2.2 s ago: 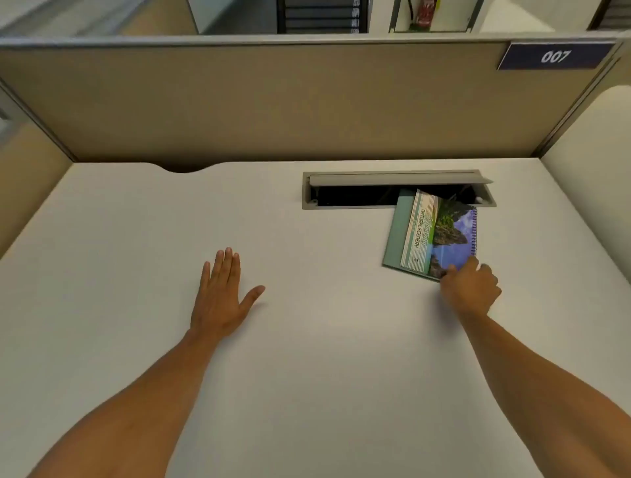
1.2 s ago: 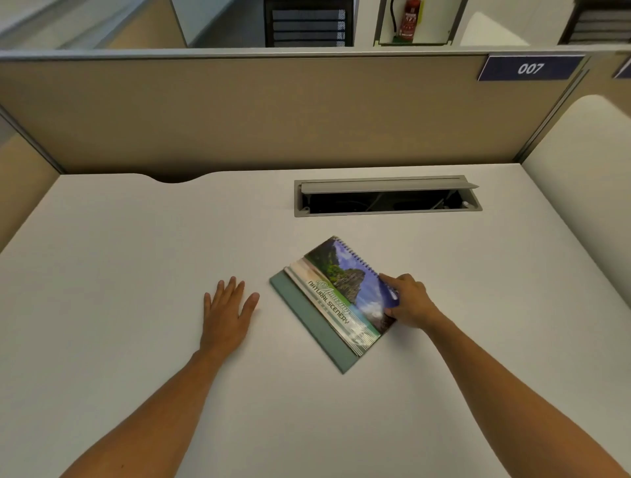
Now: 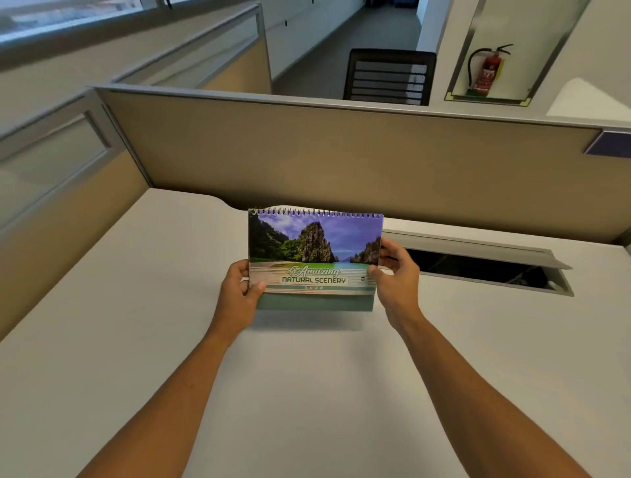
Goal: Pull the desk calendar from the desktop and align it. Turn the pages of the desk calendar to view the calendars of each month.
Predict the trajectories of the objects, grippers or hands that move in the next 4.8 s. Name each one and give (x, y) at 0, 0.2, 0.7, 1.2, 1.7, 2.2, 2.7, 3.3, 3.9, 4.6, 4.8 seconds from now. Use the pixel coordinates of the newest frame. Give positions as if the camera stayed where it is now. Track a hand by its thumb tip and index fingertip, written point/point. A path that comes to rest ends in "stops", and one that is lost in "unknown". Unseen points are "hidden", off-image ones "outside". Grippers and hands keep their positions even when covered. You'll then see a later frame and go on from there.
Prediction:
left hand: (262, 283)/(257, 263) (259, 285)/(254, 271) (264, 284)/(262, 279) (270, 298)/(263, 277) (273, 296)/(265, 286) (272, 296)/(265, 279) (272, 296)/(263, 279) (277, 301)/(268, 281) (273, 295)/(265, 277) stops
right hand: (370, 268)/(378, 242) (361, 271)/(365, 241) (345, 297)/(366, 255) (366, 283)/(368, 288) (385, 268)/(384, 286) (377, 216)/(389, 201) (350, 278)/(360, 270) (371, 281)/(370, 282) (389, 194)/(374, 192) (346, 278)/(349, 264) (352, 280)/(360, 274)

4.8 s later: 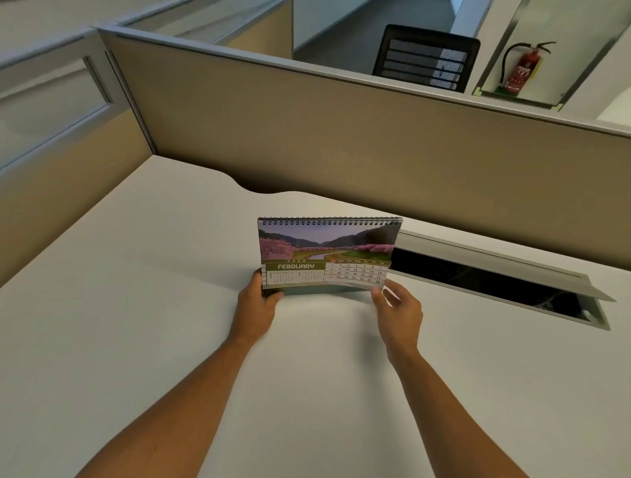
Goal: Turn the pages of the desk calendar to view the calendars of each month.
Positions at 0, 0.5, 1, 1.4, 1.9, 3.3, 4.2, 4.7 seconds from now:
left hand: (282, 292)/(275, 272) (278, 308)/(274, 276) (282, 293)/(276, 271) stops
right hand: (374, 287)/(381, 281) (397, 300)/(400, 307) (449, 213)/(420, 217) (405, 231)/(409, 224) (381, 280)/(390, 280) (374, 263)/(402, 247) (412, 271)/(405, 276) (428, 185)/(390, 182)

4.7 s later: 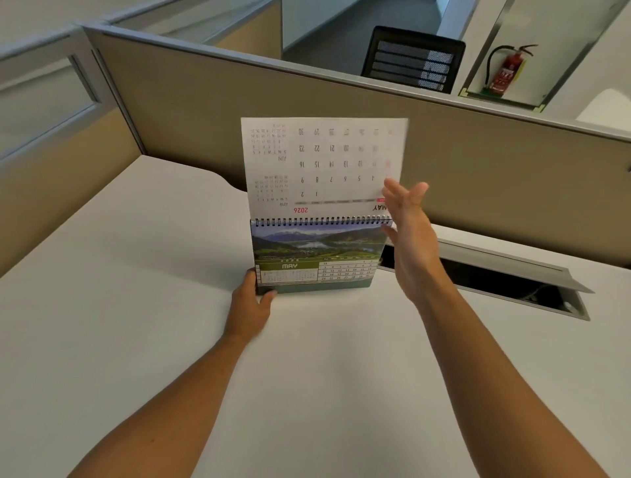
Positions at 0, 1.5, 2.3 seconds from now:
right hand: (417, 183)/(381, 180) (397, 259)/(397, 262) (339, 236)/(351, 210)

